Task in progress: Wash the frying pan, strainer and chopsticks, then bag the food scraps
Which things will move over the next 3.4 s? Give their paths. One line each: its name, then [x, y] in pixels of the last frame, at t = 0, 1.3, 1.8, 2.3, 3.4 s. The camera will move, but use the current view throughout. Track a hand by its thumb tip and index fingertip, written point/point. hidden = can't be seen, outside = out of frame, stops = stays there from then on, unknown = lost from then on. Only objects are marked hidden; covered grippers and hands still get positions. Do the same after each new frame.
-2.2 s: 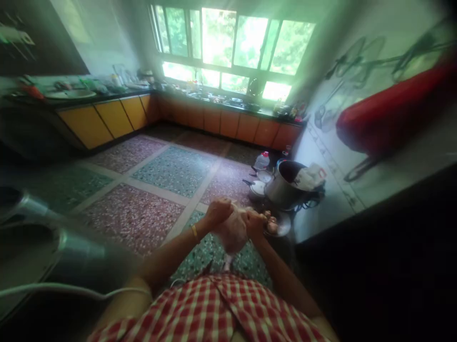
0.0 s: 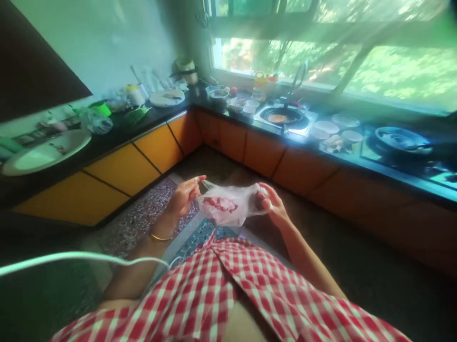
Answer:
clear plastic bag of meat: [226, 206] [250, 98] [243, 86] [243, 91] [248, 92]
small white bowl: [278, 119] [278, 119] [278, 119] hidden [269, 129]
left hand: [200, 181]/[206, 177] [246, 83]/[247, 83] [250, 69]/[250, 73] [242, 89]/[242, 86] [269, 132]/[268, 134]
right hand: [263, 200]/[257, 185] [266, 101]/[263, 94] [251, 69]/[250, 73] [255, 93]/[255, 94] [274, 145]/[275, 146]

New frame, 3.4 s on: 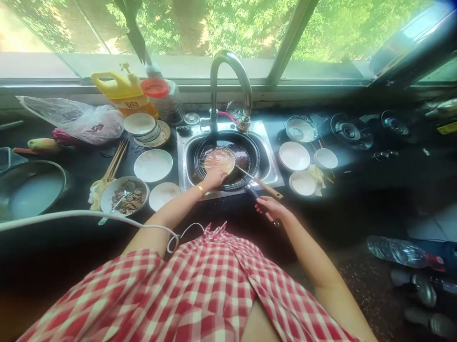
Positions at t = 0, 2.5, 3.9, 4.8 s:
black frying pan: [232, 160] [275, 136] [246, 155] [247, 153]
yellow-brown dishcloth: hidden [201, 167] [206, 175] [223, 145]
left hand: [225, 174]/[226, 175] [219, 151]/[221, 153] [214, 156]/[210, 157] [219, 136]/[218, 139]
right hand: [255, 200]/[257, 202] [295, 198]/[299, 195] [258, 204]/[256, 201] [257, 209]/[257, 204]

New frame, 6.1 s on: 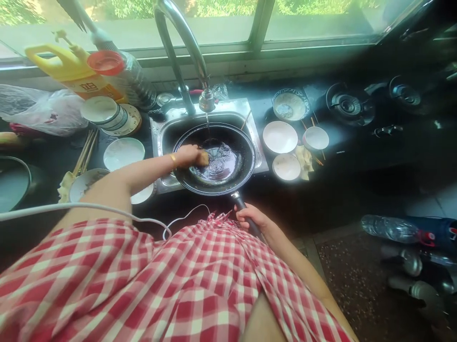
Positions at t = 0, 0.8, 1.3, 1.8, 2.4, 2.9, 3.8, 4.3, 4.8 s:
black frying pan: [215, 159] [214, 159] [211, 157] [215, 157] [215, 156] [214, 156] [223, 135] [231, 148] [225, 149]
yellow-brown dishcloth: [202, 158] [213, 139] [246, 144] [235, 179] [235, 143] [197, 150] [189, 153] [183, 155] [183, 155]
left hand: [199, 161]/[200, 159] [209, 147]/[215, 139] [244, 151]/[249, 144] [217, 177]/[226, 182] [232, 151]/[237, 141] [196, 154]/[198, 155] unknown
right hand: [238, 216]/[236, 209] [239, 213]/[235, 209] [238, 210]/[235, 205] [236, 208]/[235, 204] [237, 206]/[234, 204] [233, 208]/[230, 205] [227, 195]/[235, 190] [232, 206]/[239, 202] [224, 208]/[229, 204]

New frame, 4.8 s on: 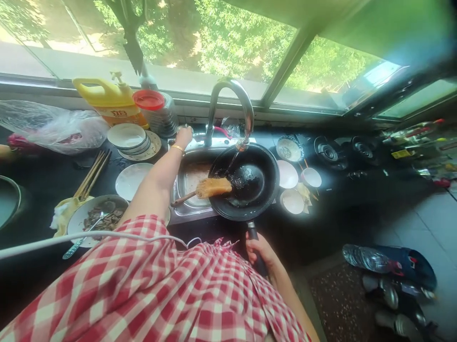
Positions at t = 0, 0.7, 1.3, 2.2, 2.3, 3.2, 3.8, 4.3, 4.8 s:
black frying pan: [244, 181] [241, 180] [248, 177] [239, 192] [232, 194] [231, 194] [229, 192] stops
yellow-brown dishcloth: [214, 187] [236, 157] [220, 200] [234, 166] [243, 164] [226, 187] [266, 176] [272, 216] [225, 182]
left hand: [200, 130]/[195, 136] [227, 161]/[234, 156] [212, 199]/[216, 205] [231, 165]/[233, 162] [238, 168]/[241, 161] [215, 183]/[216, 179] [249, 178]/[254, 169] [243, 212]/[255, 214] [215, 184]/[215, 186]
right hand: [246, 242]/[248, 237] [243, 245]/[245, 237] [245, 237]/[247, 232] [249, 254]/[246, 247] [246, 256]/[243, 249] [247, 254]/[242, 247] [246, 253]/[243, 247] [246, 249]/[245, 244] [248, 249]/[245, 244]

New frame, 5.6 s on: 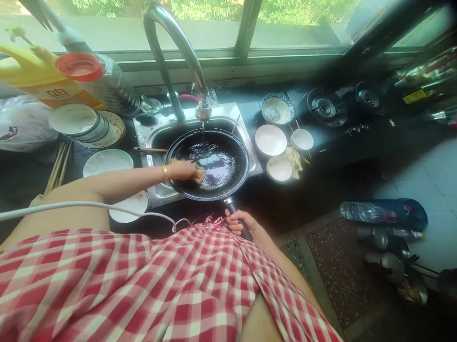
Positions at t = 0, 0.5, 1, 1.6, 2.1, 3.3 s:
black frying pan: [208, 164] [209, 165] [207, 163] [208, 161] [205, 163] [231, 146]
yellow-brown dishcloth: [198, 175] [218, 136] [182, 165] [235, 171] [195, 161] [229, 173]
left hand: [193, 175]/[197, 176] [216, 138]/[221, 134] [188, 152]/[186, 148] [230, 176]/[239, 173] [212, 152]/[215, 151] [226, 176]/[229, 177]
right hand: [232, 219]/[229, 214] [230, 217]/[228, 213] [227, 216]/[225, 213] [226, 215]/[225, 211] [222, 217]/[223, 214] [236, 204]/[240, 199]

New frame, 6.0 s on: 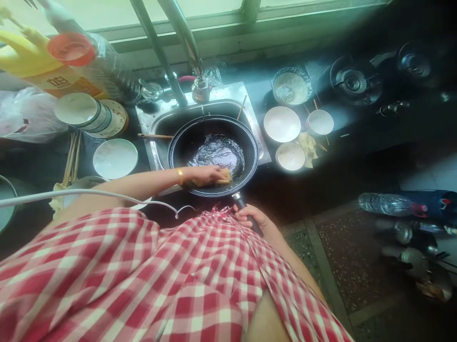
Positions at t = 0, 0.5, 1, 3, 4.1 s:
black frying pan: [214, 156] [213, 153] [214, 151] [222, 150] [221, 148]
yellow-brown dishcloth: [223, 176] [233, 138] [197, 174] [201, 123] hidden
left hand: [216, 179]/[226, 179] [226, 149]/[236, 139] [194, 174]/[195, 175] [204, 131]/[204, 123] unknown

